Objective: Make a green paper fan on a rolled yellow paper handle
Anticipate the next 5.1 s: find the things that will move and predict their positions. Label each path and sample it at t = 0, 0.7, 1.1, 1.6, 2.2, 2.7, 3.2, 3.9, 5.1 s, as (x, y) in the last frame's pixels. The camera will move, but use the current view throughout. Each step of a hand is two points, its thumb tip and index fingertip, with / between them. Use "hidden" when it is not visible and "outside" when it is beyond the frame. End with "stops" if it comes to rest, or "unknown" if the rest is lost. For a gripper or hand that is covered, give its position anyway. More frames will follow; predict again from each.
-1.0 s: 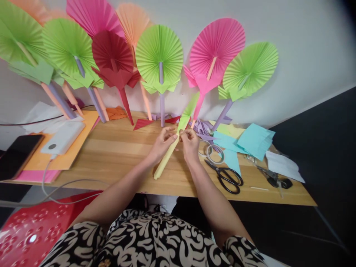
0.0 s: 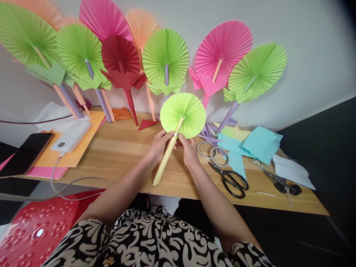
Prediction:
green paper fan with yellow handle: (179, 128) (179, 129) (179, 130) (182, 130) (185, 128) (186, 130) (185, 130) (135, 110) (158, 131)
left hand: (177, 131)/(174, 135) (179, 132)/(175, 136) (179, 134)/(175, 134) (179, 134)/(178, 134) (184, 140)/(179, 136) (187, 143)/(182, 136) (183, 140)/(180, 134) (144, 128)/(144, 119) (154, 143)/(157, 146)
right hand: (178, 133)/(176, 140) (177, 135)/(175, 139) (176, 135)/(175, 137) (179, 135)/(179, 135) (184, 132)/(182, 133) (186, 132)/(186, 130) (190, 130)/(185, 127) (162, 161)/(154, 159) (165, 183)/(164, 179)

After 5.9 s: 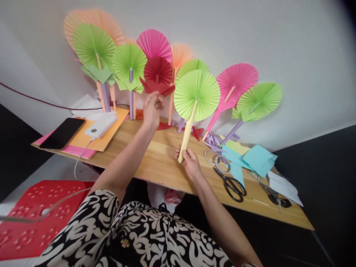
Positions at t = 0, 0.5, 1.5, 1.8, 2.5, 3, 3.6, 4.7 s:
green paper fan with yellow handle: (194, 110) (180, 109) (172, 117) (162, 125) stops
left hand: (156, 96)/(157, 94) (182, 126)/(183, 128) (147, 101)/(158, 103) (141, 100)/(147, 101) (144, 103)/(143, 107) (148, 108)/(146, 108) (146, 104)/(145, 108) (147, 105)/(145, 109)
right hand: (182, 150)/(180, 148) (175, 142)/(173, 140) (176, 143)/(172, 146) (177, 144)/(173, 150) (177, 144)/(173, 150) (176, 144)/(173, 150) (176, 144)/(173, 150) (174, 150)/(172, 150)

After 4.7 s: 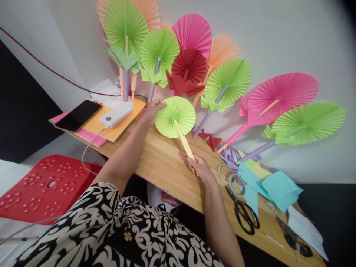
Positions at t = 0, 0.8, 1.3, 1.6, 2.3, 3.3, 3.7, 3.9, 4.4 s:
green paper fan with yellow handle: (177, 127) (197, 120) (192, 120) (190, 120) (194, 118) (195, 114) (190, 113) (183, 105) (187, 97)
left hand: (167, 102)/(164, 105) (196, 131)/(196, 132) (195, 127)/(191, 127) (192, 126)/(190, 126) (197, 128)/(194, 129) (202, 139)/(205, 135) (197, 140)/(202, 136) (191, 128)/(194, 125) (179, 116)/(192, 118)
right hand: (186, 158)/(184, 157) (193, 152)/(188, 151) (189, 152)/(185, 151) (189, 152)/(184, 151) (191, 151)/(185, 151) (195, 151)/(193, 156) (191, 154)/(189, 150) (187, 154)/(186, 151) (186, 155)/(182, 150)

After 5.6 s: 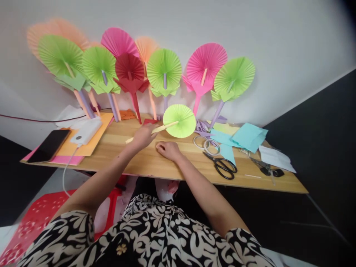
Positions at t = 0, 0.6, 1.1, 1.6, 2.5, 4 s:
green paper fan with yellow handle: hidden (167, 134) (167, 134) (168, 136) (171, 136) (164, 141)
right hand: (158, 147)/(156, 149) (150, 150)/(154, 156) (151, 148)/(150, 148) (158, 167)/(163, 171) (247, 172)/(244, 166) (200, 135)/(197, 132)

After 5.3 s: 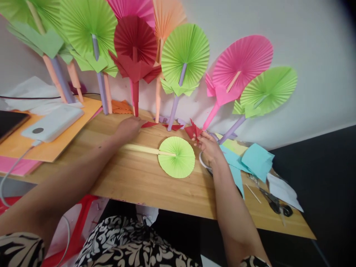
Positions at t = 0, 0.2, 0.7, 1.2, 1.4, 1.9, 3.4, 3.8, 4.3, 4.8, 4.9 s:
red folded paper with pointed tips: (193, 131) (193, 131) (190, 130) (176, 127) (180, 128) (192, 131) (189, 132) stops
small flat purple folded paper: hidden hidden hidden hidden hidden hidden (194, 116) (176, 172) (168, 180) stops
right hand: (197, 136)/(195, 133) (198, 136)/(198, 133) (193, 132)/(191, 128) (178, 131)/(174, 127) (184, 130)/(180, 128) (199, 136)/(196, 130) (194, 116)/(190, 117) (177, 166)/(172, 167) (215, 142)/(213, 136) (218, 138)/(214, 138) (220, 138)/(216, 139)

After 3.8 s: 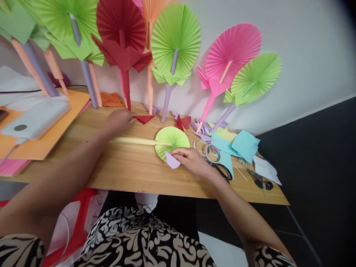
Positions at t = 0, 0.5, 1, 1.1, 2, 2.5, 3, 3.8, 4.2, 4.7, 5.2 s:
small flat purple folded paper: (172, 160) (166, 169) stops
pointed purple folded paper: hidden hidden (207, 124) (210, 123) (224, 121) (214, 141) (186, 166) stops
large black-handled scissors: (221, 170) (221, 170) (221, 170) (221, 170) (221, 170) (221, 170) (221, 170) (221, 170) (217, 172) (236, 177) (245, 176)
left hand: (135, 118)/(136, 118) (136, 119)/(137, 119) (136, 119)/(137, 119) (136, 120)/(138, 119) (136, 119)/(138, 118) (137, 120)/(138, 118) (138, 121)/(139, 119) (160, 123)/(162, 122) (203, 135)/(199, 138) (203, 138)/(202, 139) (212, 132)/(210, 135)
right hand: (173, 155)/(169, 156) (208, 130)/(206, 125) (211, 127)/(207, 126) (213, 127)/(209, 127) (224, 125)/(228, 117) (214, 147)/(215, 137) (207, 132)/(208, 128) (237, 160)/(233, 153) (220, 178)/(217, 168) (237, 181)/(233, 169) (252, 168)/(230, 162)

